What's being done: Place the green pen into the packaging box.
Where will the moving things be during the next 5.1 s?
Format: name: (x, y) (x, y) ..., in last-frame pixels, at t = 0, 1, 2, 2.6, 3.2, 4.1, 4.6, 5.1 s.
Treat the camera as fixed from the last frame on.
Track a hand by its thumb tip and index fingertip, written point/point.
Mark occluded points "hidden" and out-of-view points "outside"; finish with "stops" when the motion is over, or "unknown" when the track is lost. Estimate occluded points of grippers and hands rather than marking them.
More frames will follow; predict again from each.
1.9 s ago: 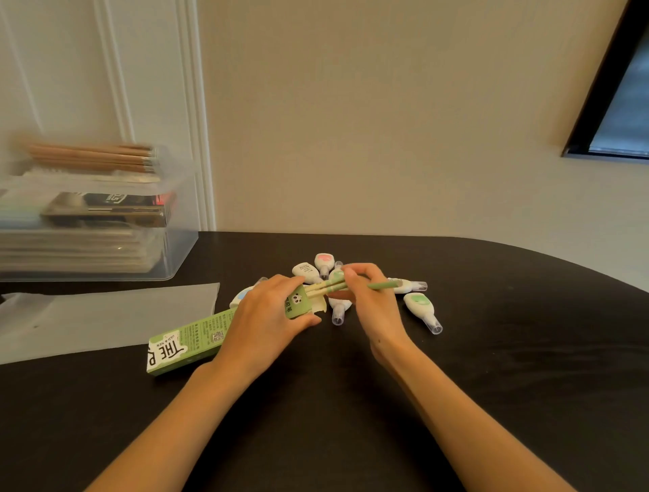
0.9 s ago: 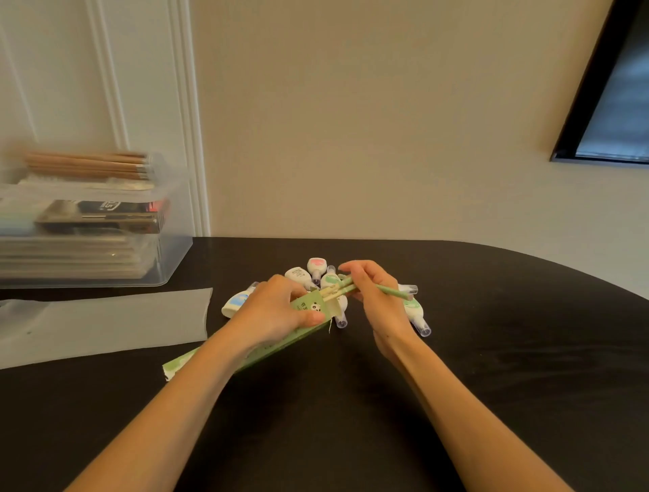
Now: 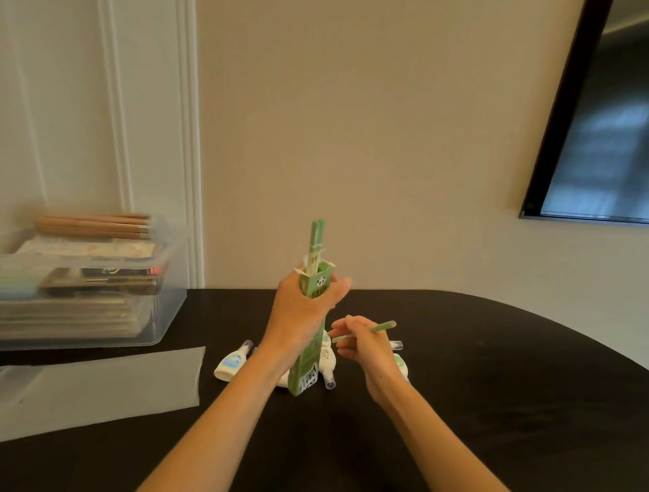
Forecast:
green pen packaging box: (310, 330) (300, 354) (304, 355) (302, 361) (309, 358) (311, 354) (310, 355) (313, 360)
green pen: (365, 331) (367, 276) (342, 266) (334, 283) (381, 265) (338, 280) (336, 283) (359, 263)
bunch of green pens: (315, 246) (326, 269) (305, 281) hidden hidden hidden hidden hidden
left hand: (347, 282)/(341, 287) (345, 302)/(345, 306) (341, 317)/(337, 323) (337, 319)/(334, 330) (338, 292)/(345, 312) (345, 328)/(346, 327) (352, 333)/(347, 326) (358, 344)/(352, 330)
right hand: (347, 319)/(330, 326) (325, 268)/(318, 262) (301, 269)/(304, 273) (291, 287)/(302, 304) (359, 277)/(349, 270) (313, 298)/(295, 273) (306, 301)/(287, 282) (340, 270)/(323, 255)

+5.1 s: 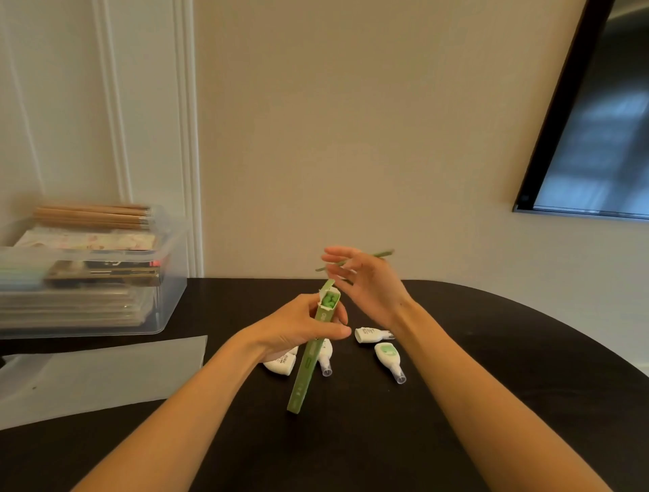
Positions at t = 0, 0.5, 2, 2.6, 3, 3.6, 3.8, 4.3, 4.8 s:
green pen packaging box: (312, 352) (313, 334) (313, 333) (318, 332) stops
green pen: (357, 261) (374, 262) (364, 267) (375, 257) (393, 229) (379, 239) (377, 237) (352, 223) (330, 250)
left hand: (355, 338)/(349, 324) (345, 329)/(329, 312) (328, 307)/(332, 295) (336, 304)/(337, 292) (329, 292)/(314, 270) (342, 305)/(337, 275) (337, 304)/(332, 277) (342, 306)/(338, 283) (337, 303)/(333, 277)
right hand: (338, 268)/(323, 252) (366, 257)/(353, 254) (356, 247)/(353, 259) (374, 235)/(366, 224) (379, 231)/(371, 236) (366, 227)/(351, 252) (360, 230)/(346, 256) (330, 231)/(329, 262) (334, 225)/(334, 206)

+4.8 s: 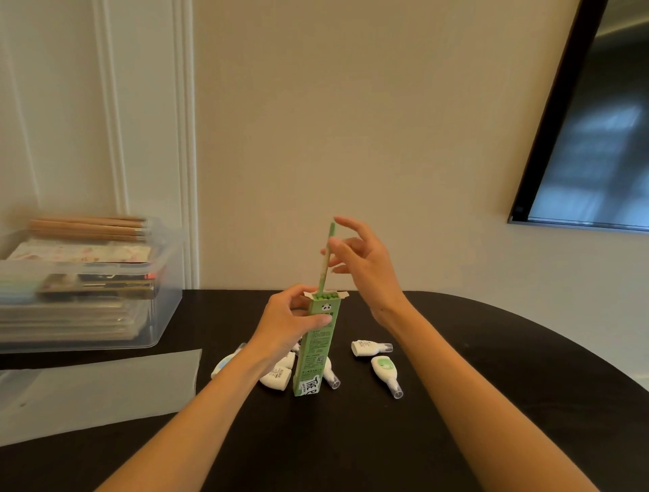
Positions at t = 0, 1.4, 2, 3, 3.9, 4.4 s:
left hand: (332, 316)/(329, 291) (331, 314)/(331, 297) (335, 313)/(333, 297) (335, 320)/(337, 311) (326, 304)/(315, 288) (317, 299)/(310, 288)
right hand: (329, 239)/(329, 220) (319, 279)/(311, 282) (313, 283)/(306, 271) (310, 297)/(300, 282) (327, 291)/(310, 288) (325, 289)/(320, 285)

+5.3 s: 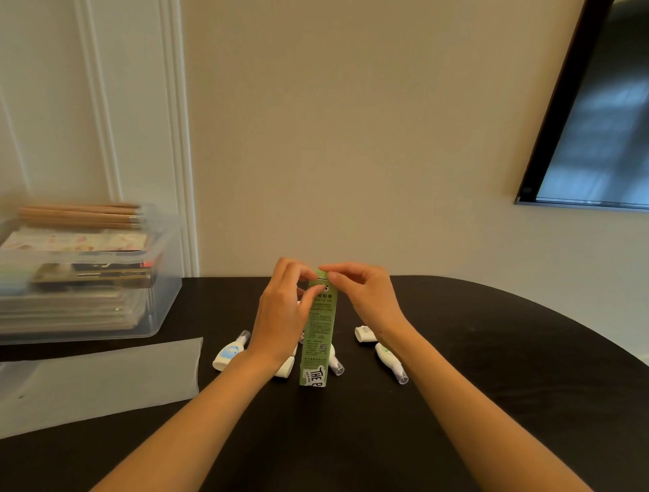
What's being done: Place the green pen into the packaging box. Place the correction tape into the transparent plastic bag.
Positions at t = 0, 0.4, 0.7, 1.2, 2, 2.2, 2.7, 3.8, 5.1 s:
green pen packaging box: (318, 331) (318, 331) (320, 330) (309, 268) (160, 185) (126, 199) (109, 241) (102, 241) (102, 241)
left hand: (321, 284)/(314, 278) (318, 283)/(310, 268) (317, 288)/(312, 268) (295, 307)/(297, 292) (123, 210)/(128, 194) (83, 225)/(88, 203) (76, 250)/(92, 236) (280, 219)/(287, 213) outside
right hand: (328, 272)/(317, 265) (329, 280)/(318, 270) (325, 282)/(324, 281) (353, 238)/(348, 238) (178, 183)/(183, 183) (146, 205)/(152, 195) (131, 242)/(142, 236) (338, 231)/(334, 228) outside

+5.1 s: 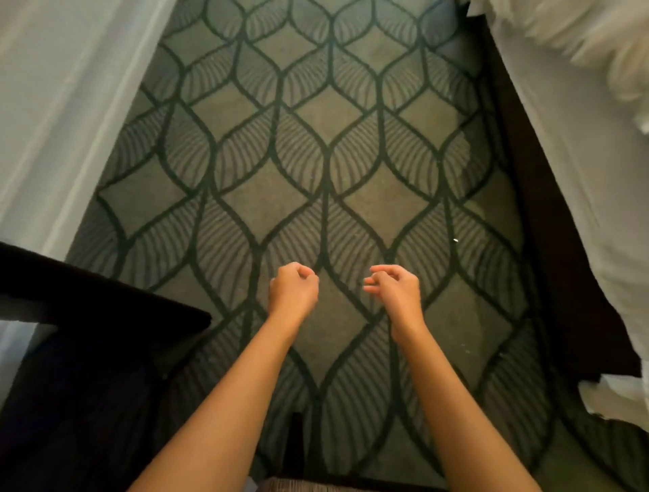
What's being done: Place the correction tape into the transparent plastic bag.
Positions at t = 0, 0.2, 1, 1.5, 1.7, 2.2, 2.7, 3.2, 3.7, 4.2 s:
right hand: (377, 277)/(369, 273) (363, 277)/(355, 272) unknown

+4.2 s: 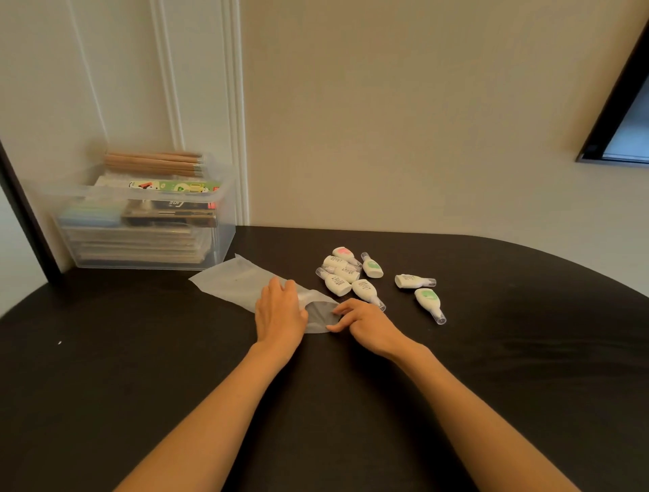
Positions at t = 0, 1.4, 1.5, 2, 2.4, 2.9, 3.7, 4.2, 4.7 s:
transparent plastic bag: (264, 292) (269, 285) (266, 285) (258, 287) (259, 287) (282, 276) (286, 275) (286, 274) (281, 273)
white correction tape with green label: (367, 292) (336, 296) (331, 295) (317, 290) (315, 293) (301, 286) (308, 288) stops
white correction tape with pink label: (336, 283) (336, 283) (336, 283) (336, 283) (336, 283) (336, 283) (328, 281) (338, 287) (307, 305)
left hand: (304, 298)/(294, 284) (302, 285)/(305, 286) (305, 287)/(308, 286) (313, 303)/(307, 280) (321, 301)/(307, 280) (293, 293)/(287, 284) (290, 292)/(293, 279) (294, 288)/(289, 274) (289, 287)/(290, 279)
right hand: (352, 323)/(328, 328) (359, 282)/(351, 304) (350, 287)/(345, 311) (322, 295)/(321, 311) (337, 292)/(347, 273) (334, 309)/(328, 310) (329, 278)/(336, 292) (338, 272)/(333, 268) (308, 302)/(301, 282)

